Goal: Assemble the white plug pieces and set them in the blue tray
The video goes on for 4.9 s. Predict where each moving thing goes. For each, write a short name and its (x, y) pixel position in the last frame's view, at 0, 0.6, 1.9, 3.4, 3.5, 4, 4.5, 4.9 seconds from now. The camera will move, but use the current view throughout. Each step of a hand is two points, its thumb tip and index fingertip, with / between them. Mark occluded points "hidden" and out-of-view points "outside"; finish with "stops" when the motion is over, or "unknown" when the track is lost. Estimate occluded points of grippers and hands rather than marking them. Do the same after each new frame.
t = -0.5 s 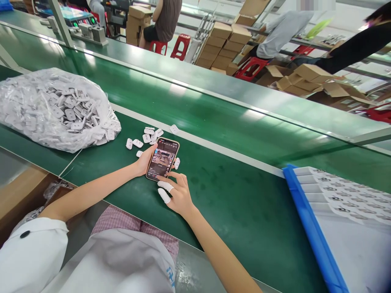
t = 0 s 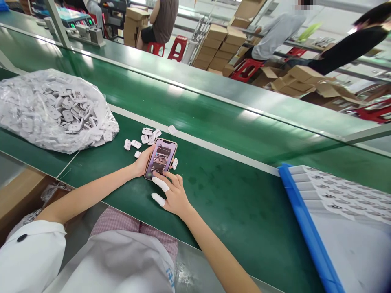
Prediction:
right hand: (154, 191)/(152, 180) (163, 182)/(165, 170) (171, 182)/(172, 171) (157, 202)/(156, 195) (154, 203)/(155, 196) (150, 201)/(153, 194) stops

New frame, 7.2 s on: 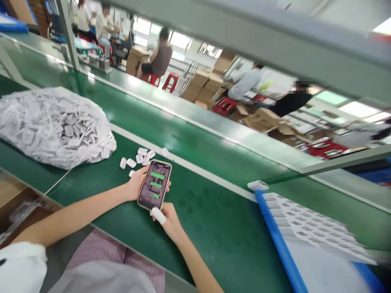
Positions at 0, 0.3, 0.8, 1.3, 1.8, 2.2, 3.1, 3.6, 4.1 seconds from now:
smartphone: (155, 186) (185, 161) outside (341, 16) stops
white charger body: (257, 186) (257, 186) (257, 186) (257, 186) (230, 166) (198, 169) (159, 191) (157, 196) (158, 196)
white pronged plug piece: (168, 185) (168, 185) (168, 185) (168, 185) (168, 185) (168, 185) (173, 184) (167, 192) (168, 193)
left hand: (151, 166)/(166, 175) (148, 161)/(165, 171) (144, 156)/(160, 165) (145, 156)/(159, 165) (149, 162)/(159, 170) (160, 180)/(163, 174) (164, 201)/(165, 194) (165, 201)/(163, 196) (167, 203)/(166, 191)
right hand: (152, 208)/(155, 219) (198, 181)/(187, 192) outside (363, 35)/(314, 63) (226, 165)/(233, 161) (202, 168)/(202, 163) (171, 183)/(171, 173) (167, 190)/(167, 184) (169, 187)/(167, 188)

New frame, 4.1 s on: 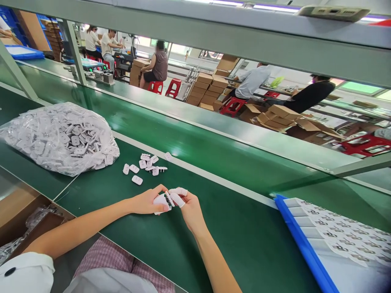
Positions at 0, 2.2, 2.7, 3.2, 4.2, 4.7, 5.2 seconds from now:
white charger body: (161, 203) hidden hidden (171, 206) (184, 197) (208, 196) (215, 201)

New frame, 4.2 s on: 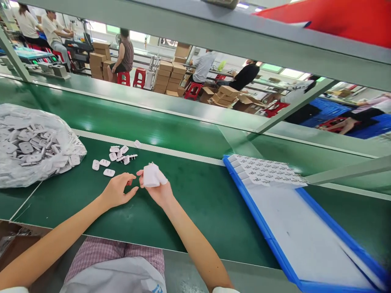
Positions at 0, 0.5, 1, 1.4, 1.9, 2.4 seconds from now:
white charger body: (151, 176) (169, 169) (176, 170) (181, 174) (180, 178) (176, 179)
left hand: (135, 185)/(136, 179) (134, 183)/(136, 186) stops
right hand: (152, 171)/(147, 169) (176, 160)/(166, 160) (184, 161)/(172, 160) (191, 162)/(172, 162) (194, 167)/(168, 168) (189, 170)/(167, 170)

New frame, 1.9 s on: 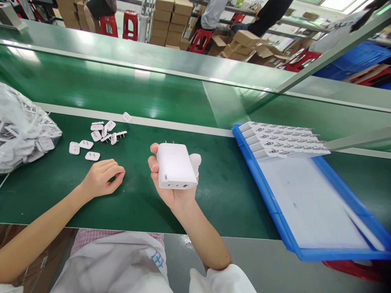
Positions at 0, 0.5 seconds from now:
white charger body: (176, 166) (169, 170)
right hand: (198, 148)/(158, 151) (190, 155)/(155, 154)

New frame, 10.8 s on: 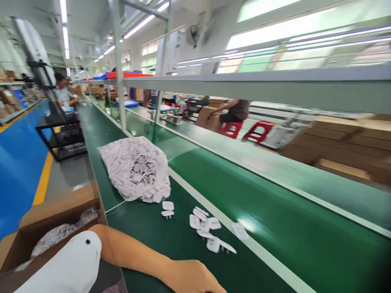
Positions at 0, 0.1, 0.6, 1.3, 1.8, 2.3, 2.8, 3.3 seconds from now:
left hand: outside outside outside/(205, 292) outside outside outside outside outside
right hand: (188, 257)/(188, 253) (205, 274)/(202, 269) outside/(224, 291) outside/(224, 287) outside/(223, 287) outside stops

